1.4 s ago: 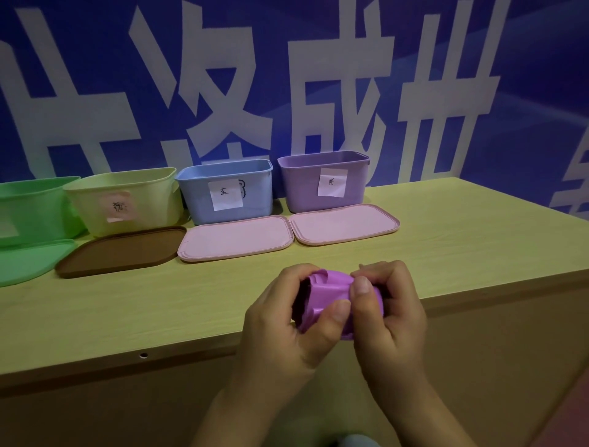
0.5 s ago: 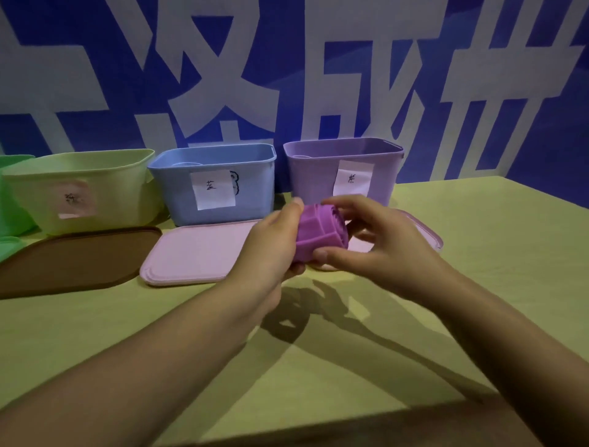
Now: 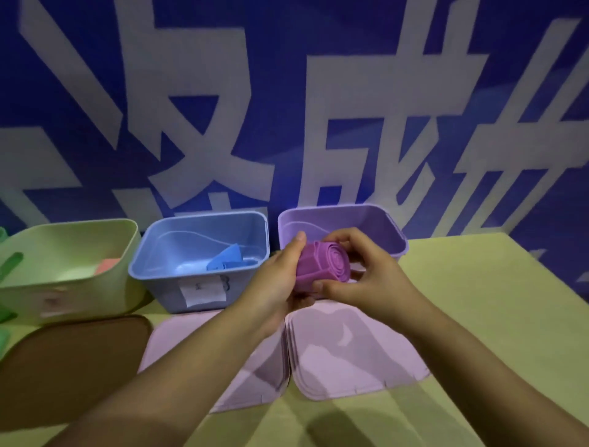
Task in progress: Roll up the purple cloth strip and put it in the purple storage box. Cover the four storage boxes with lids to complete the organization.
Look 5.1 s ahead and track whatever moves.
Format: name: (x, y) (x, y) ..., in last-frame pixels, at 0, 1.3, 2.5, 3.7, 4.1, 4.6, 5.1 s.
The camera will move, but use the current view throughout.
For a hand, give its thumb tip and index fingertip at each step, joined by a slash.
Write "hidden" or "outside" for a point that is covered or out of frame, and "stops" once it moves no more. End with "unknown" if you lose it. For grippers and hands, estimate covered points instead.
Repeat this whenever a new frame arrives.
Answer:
rolled purple cloth strip: (322, 265) (338, 257) hidden hidden hidden hidden hidden
green lid: (3, 341) (3, 341) outside outside outside outside outside
left hand: (303, 231)/(317, 248) (320, 240)/(308, 223) outside outside outside outside outside
right hand: (309, 289)/(321, 244) (333, 255)/(338, 229) outside outside outside outside/(4, 227) outside/(2, 236)

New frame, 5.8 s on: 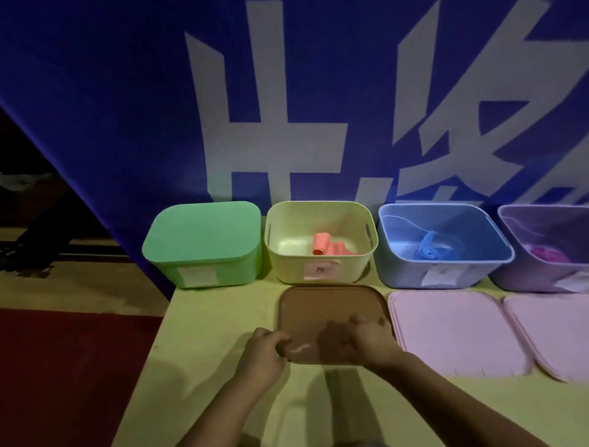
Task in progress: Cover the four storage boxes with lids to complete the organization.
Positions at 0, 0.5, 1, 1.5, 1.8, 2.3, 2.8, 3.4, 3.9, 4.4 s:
brown lid: (333, 323) (329, 319) (332, 264) (330, 235) (318, 232) stops
pink lid: (457, 333) (457, 333) (457, 333) (457, 333) (457, 333) (457, 333) (457, 333) (457, 333) (460, 330) (483, 303)
left hand: (284, 355)/(290, 334) (281, 351)/(283, 332) (285, 236)/(288, 232) (259, 217)/(264, 225) (270, 244)/(273, 248) (280, 246)/(270, 242) (282, 243)/(270, 229) (397, 332)/(389, 305) (427, 376)/(426, 371) (449, 281)/(453, 289)
right hand: (338, 352)/(336, 338) (371, 366)/(354, 344) (400, 261)/(403, 254) (384, 211)/(384, 207) (364, 208)/(364, 210) (364, 212)/(368, 208) (364, 213)/(365, 210) (448, 342)/(453, 331) (488, 374)/(479, 378) (536, 316)/(530, 291)

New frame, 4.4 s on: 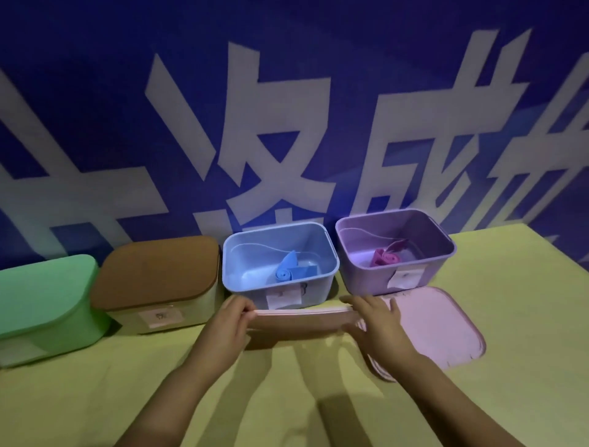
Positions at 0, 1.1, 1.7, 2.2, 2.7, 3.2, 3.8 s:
pink lid: (302, 321) (278, 250) stops
pink lid: (428, 330) (428, 330) (428, 330) (428, 330) (405, 333) (401, 303) (388, 239)
left hand: (251, 308)/(254, 315) (233, 278)/(237, 271) (234, 282)/(227, 283) (248, 288)/(247, 297) (353, 356)/(347, 329) (389, 280)/(395, 281) (361, 241)/(356, 245)
right hand: (344, 324)/(340, 300) (325, 233)/(327, 240) (325, 248)/(327, 229) (375, 297)/(383, 283) (411, 366)/(406, 370) (472, 274)/(476, 257) (458, 222)/(454, 220)

